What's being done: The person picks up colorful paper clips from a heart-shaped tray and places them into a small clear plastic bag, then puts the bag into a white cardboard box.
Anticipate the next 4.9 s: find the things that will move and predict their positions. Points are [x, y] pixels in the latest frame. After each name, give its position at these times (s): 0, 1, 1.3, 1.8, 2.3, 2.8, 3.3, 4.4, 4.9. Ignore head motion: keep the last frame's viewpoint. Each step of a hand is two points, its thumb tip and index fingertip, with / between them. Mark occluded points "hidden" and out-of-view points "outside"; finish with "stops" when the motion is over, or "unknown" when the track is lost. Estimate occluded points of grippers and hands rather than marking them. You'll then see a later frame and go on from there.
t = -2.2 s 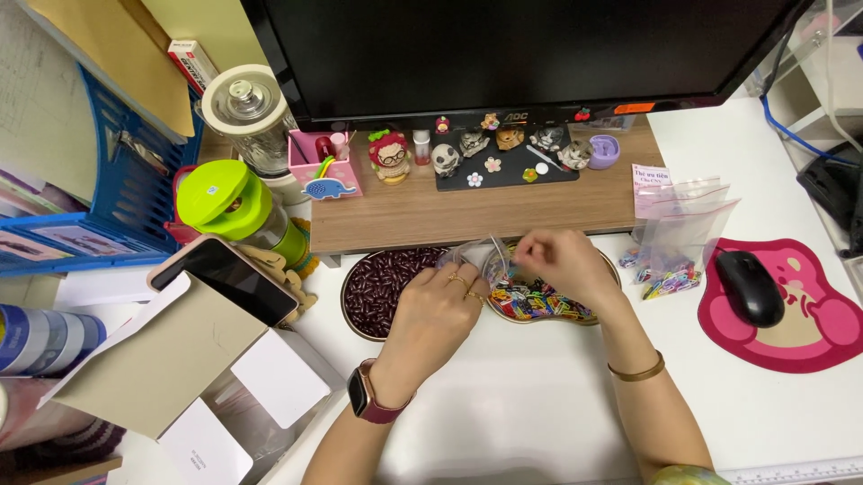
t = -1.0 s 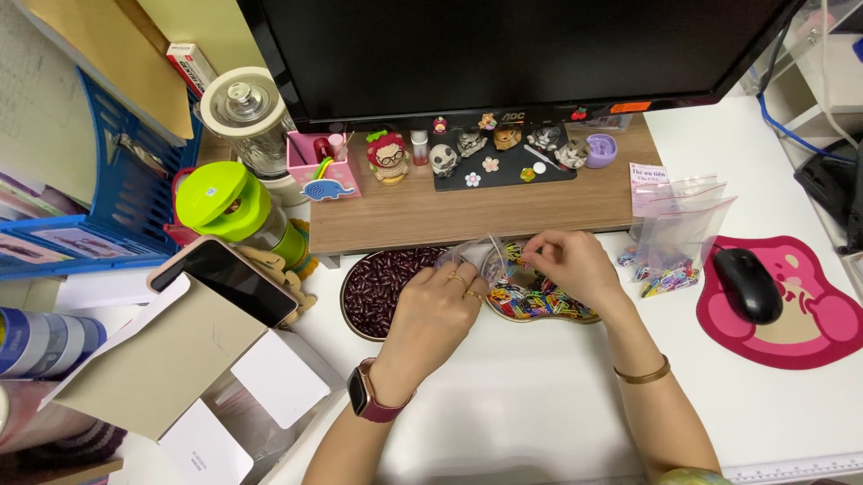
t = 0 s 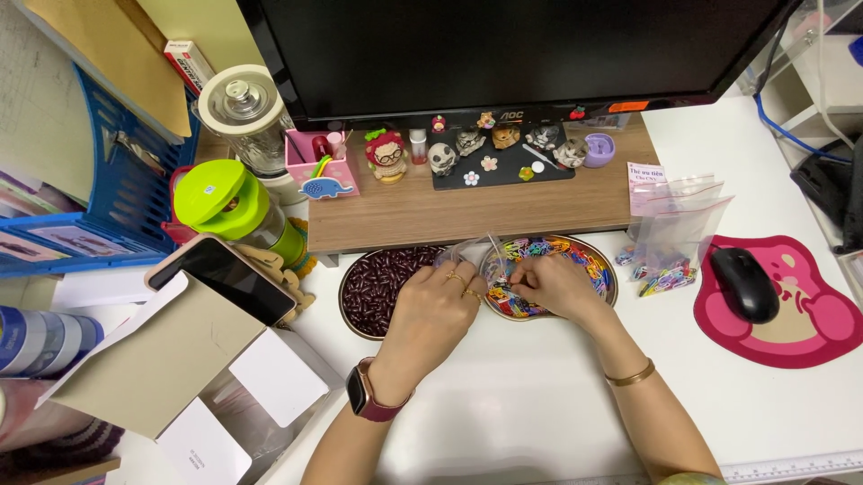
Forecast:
right hand: [522, 292]/[522, 288] [530, 241]/[530, 232] [547, 267]/[542, 257] [544, 267]/[545, 267] [542, 270]/[543, 271] [541, 270]/[540, 268] [537, 270]/[537, 268] [532, 274]/[533, 270] [540, 290]/[542, 289]

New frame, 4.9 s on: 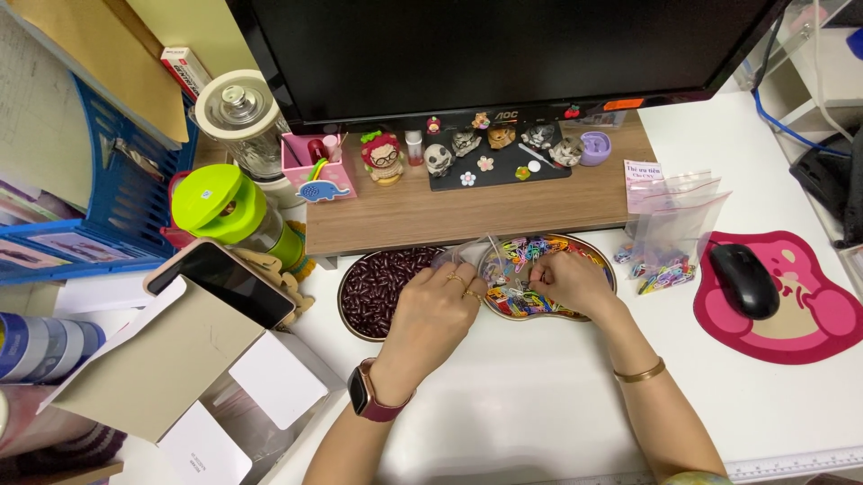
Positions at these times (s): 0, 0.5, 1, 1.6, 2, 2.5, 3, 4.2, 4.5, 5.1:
small clear zip bag: [469, 260] [468, 260] [470, 260] [470, 263] [472, 262] [469, 260] [469, 261] [467, 271] [459, 270] [452, 269]
left hand: [474, 276]/[476, 291] [472, 277]/[473, 296] [473, 276]/[472, 297] [471, 280]/[475, 295] [470, 279]/[477, 293] [471, 279]/[475, 295] [474, 280]/[476, 297] [470, 311]/[476, 239] [463, 308]/[469, 229] [453, 302]/[462, 228]
right hand: [538, 288]/[540, 287] [542, 269]/[538, 268] [528, 281]/[530, 283] [527, 281]/[529, 279] [515, 239]/[515, 238] [524, 294]/[524, 292] [500, 256]/[498, 250] [529, 258]/[523, 231] [563, 282]/[576, 250] [532, 275]/[524, 259]

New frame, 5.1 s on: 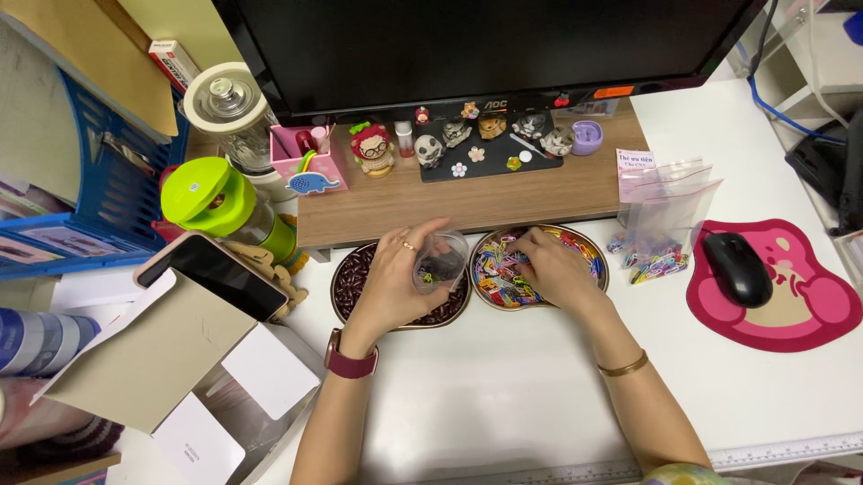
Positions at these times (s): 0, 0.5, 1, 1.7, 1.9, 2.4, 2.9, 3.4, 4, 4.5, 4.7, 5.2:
left hand: [442, 294]/[449, 220] [446, 299]/[451, 223] [449, 301]/[452, 228] [448, 302]/[451, 227] [450, 301]/[453, 227] [447, 299]/[452, 226] [447, 301]/[450, 229] [448, 298]/[453, 226] [450, 299]/[456, 227] [455, 307]/[456, 229] [460, 308]/[451, 225] [463, 306]/[454, 225]
right hand: [523, 268]/[515, 252] [514, 261]/[516, 261] [460, 248]/[460, 241] [511, 244]/[509, 237] [516, 252]/[514, 247] [519, 258]/[519, 254] [467, 253]/[460, 248] [520, 261]/[517, 258] [491, 247]/[488, 245] [512, 278]/[522, 258] [520, 274]/[523, 270] [511, 251]/[509, 250]

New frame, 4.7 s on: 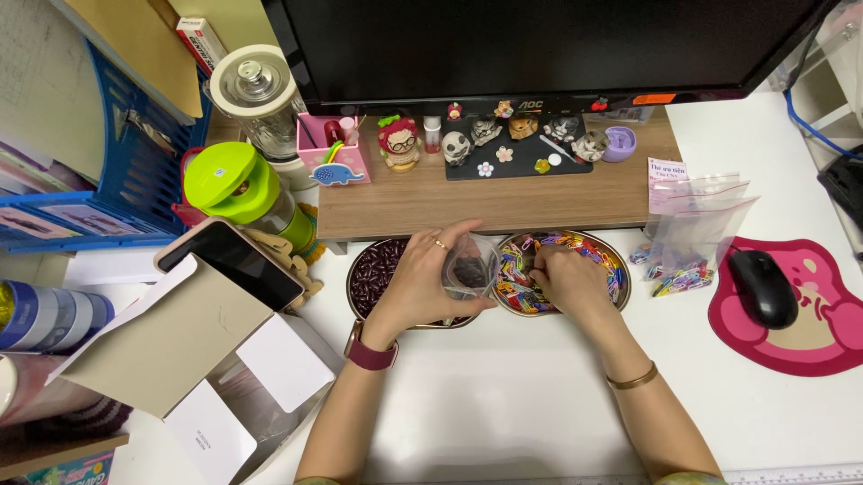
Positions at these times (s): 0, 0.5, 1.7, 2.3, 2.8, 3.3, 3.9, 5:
right hand: [540, 277]/[543, 273] [537, 254]/[535, 252] [528, 271]/[530, 268] [517, 244]/[515, 241] [525, 269]/[526, 267] [512, 251]/[511, 242] [548, 282]/[551, 280] [485, 266]/[483, 260]

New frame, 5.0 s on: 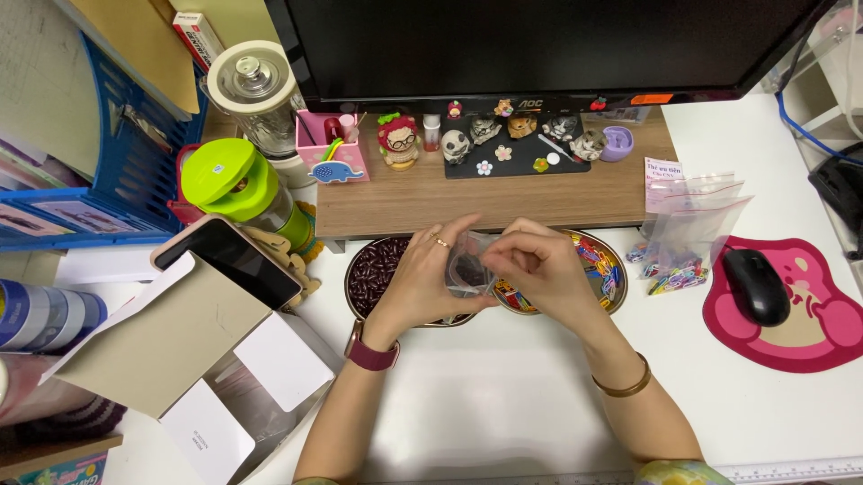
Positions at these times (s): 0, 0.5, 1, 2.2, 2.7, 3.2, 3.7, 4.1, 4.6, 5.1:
small clear zip bag: [471, 265] [496, 283] [569, 294] [693, 256] [674, 264] stops
small clear zip bag: hidden hidden hidden hidden hidden hidden [185, 401] [195, 386] [114, 384] [339, 351]
white cardboard box: [221, 369] [221, 369] [221, 369] [221, 369] [221, 369] [221, 369] [221, 369] [161, 421] [184, 404] [217, 370]
left hand: [489, 308]/[481, 218] [495, 297]/[486, 219] [533, 328]/[530, 292] [539, 379]/[541, 349] [237, 350]/[258, 339] [221, 367]/[223, 373] [178, 401]/[180, 397] [162, 397]/[166, 392] [54, 422]/[55, 416] [343, 357]/[312, 323]
right hand: [486, 262]/[484, 257] [529, 270]/[527, 268] [604, 281]/[598, 280] [731, 236]/[734, 226] [682, 284]/[685, 259] [577, 331]/[574, 314] [332, 434]/[295, 420] [283, 394]/[260, 383] [299, 384]/[278, 360] [379, 343]/[385, 348]

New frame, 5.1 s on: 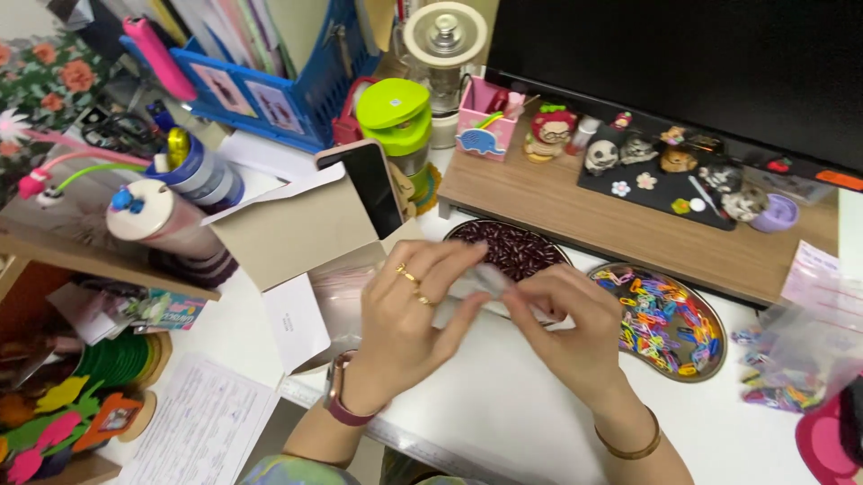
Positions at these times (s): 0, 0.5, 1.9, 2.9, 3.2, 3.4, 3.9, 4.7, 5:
small clear zip bag: [479, 287] [586, 269] [544, 263] [535, 261] [544, 256] [553, 258] [567, 264] [578, 257] [582, 258]
heart-shaped tray of colorful paper clips: [655, 321] [655, 321] [655, 321] [637, 298] [648, 302] stops
left hand: [488, 292]/[484, 248] [618, 306]/[614, 212] [594, 316]/[609, 221] [575, 299]/[582, 224] [584, 297]/[593, 222] [592, 299]/[600, 227] [604, 309]/[615, 237] [610, 297]/[606, 220] [611, 298]/[606, 222]
right hand: [507, 296]/[514, 302] [633, 265]/[600, 258] [597, 275]/[571, 274] [654, 300]/[665, 283] [633, 297]/[635, 280] [619, 305]/[628, 292] [660, 282]/[666, 272] [653, 269]/[653, 262] [620, 305]/[629, 308]

